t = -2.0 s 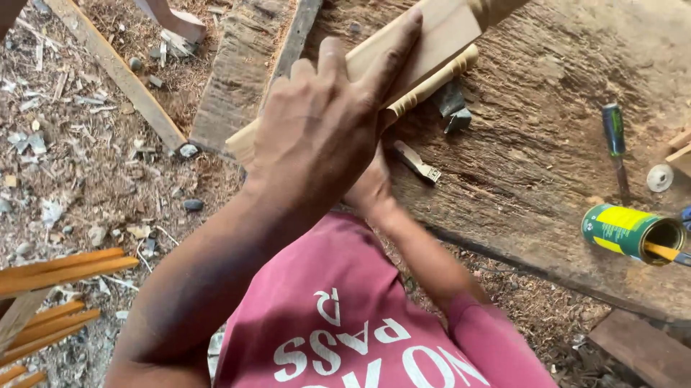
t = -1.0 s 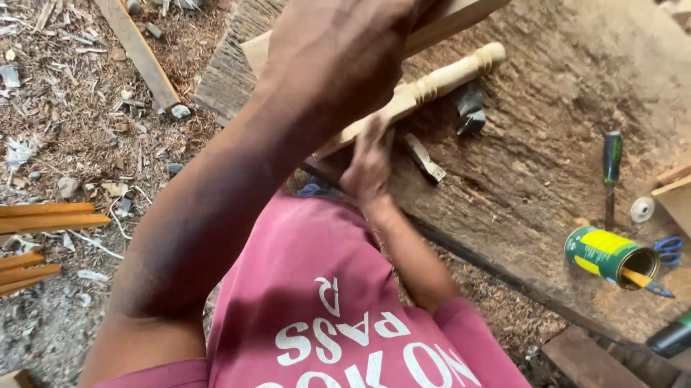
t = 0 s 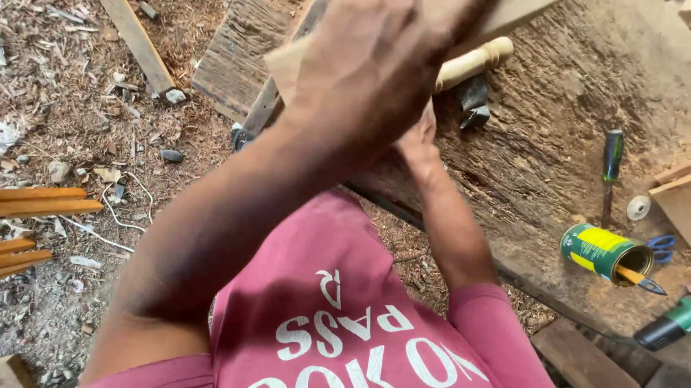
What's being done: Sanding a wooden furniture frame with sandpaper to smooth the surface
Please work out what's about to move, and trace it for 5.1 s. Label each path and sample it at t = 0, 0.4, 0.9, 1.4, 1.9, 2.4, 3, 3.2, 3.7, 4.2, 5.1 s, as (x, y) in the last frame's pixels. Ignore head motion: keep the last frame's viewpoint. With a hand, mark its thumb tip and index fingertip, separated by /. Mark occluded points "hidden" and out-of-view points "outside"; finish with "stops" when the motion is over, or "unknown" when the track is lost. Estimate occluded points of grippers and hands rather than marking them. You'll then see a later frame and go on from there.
wooden frame with turned legs: (499, 30) (516, 34) (524, 51) (526, 44) (531, 56) (538, 57) (528, 57) (519, 64) (513, 76) (530, 59) (531, 79)
right hand: (361, 161)/(358, 123) (377, 125)/(395, 85) (404, 60)/outside (397, 60)/(460, 14) (398, 99)/(427, 74) (404, 120)/(415, 102) (382, 115)/(390, 94) (376, 115)/(383, 95) (372, 106)/(381, 106) (411, 111)/(417, 88) (449, 153)/(483, 111)

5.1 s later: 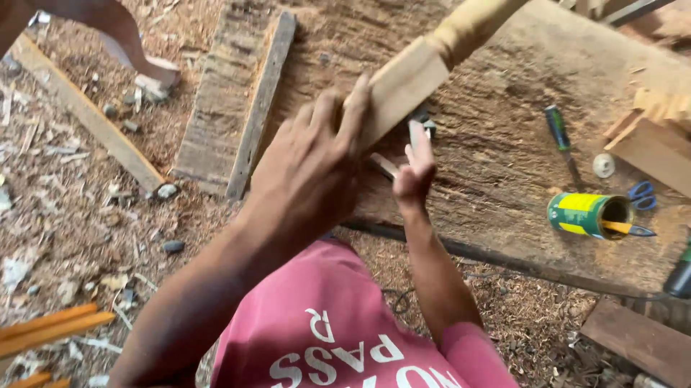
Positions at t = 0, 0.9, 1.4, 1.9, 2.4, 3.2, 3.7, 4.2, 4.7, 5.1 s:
wooden frame with turned legs: (405, 84) (328, 110) (355, 101) (356, 107) (352, 95) (332, 87) (327, 103) (338, 99) (334, 112) (331, 121)
folded gray sandpaper piece: (416, 134) (393, 98) hidden hidden hidden (373, 87) (389, 100) (332, 139) (325, 144) (319, 167)
left hand: (353, 157)/(363, 75) (307, 193)/(264, 141) (315, 196)/(279, 137) (314, 198)/(279, 137) (314, 197)/(278, 137) (302, 180)/(265, 125) (305, 184)/(268, 127) (314, 186)/(286, 133) (327, 167)/(324, 132) (307, 173)/(315, 160)
right hand: (399, 162)/(416, 121) (299, 171)/(370, 74) (316, 208)/(331, 120) (325, 191)/(356, 129) (338, 186)/(357, 99) (414, 174)/(428, 111) (428, 143)/(379, 97) (373, 176)/(347, 113) (381, 212)/(333, 148) (389, 259)/(345, 147)

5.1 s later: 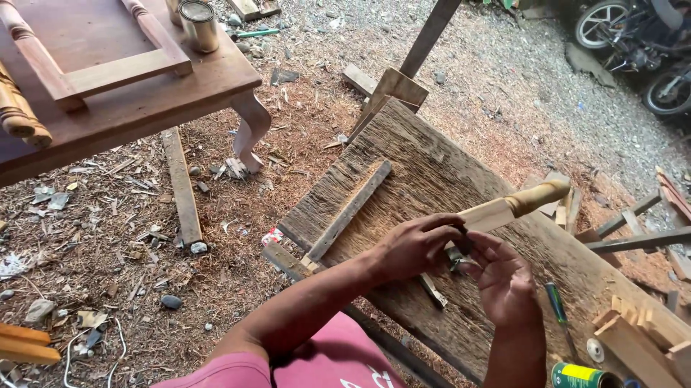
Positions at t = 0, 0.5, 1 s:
folded gray sandpaper piece: (462, 239) (500, 221) (494, 205)
left hand: (451, 241)/(462, 235) (462, 255)/(461, 213) (448, 258)/(437, 201)
right hand: (520, 283)/(472, 236) (503, 251)/(494, 211) (448, 263)/(472, 214)

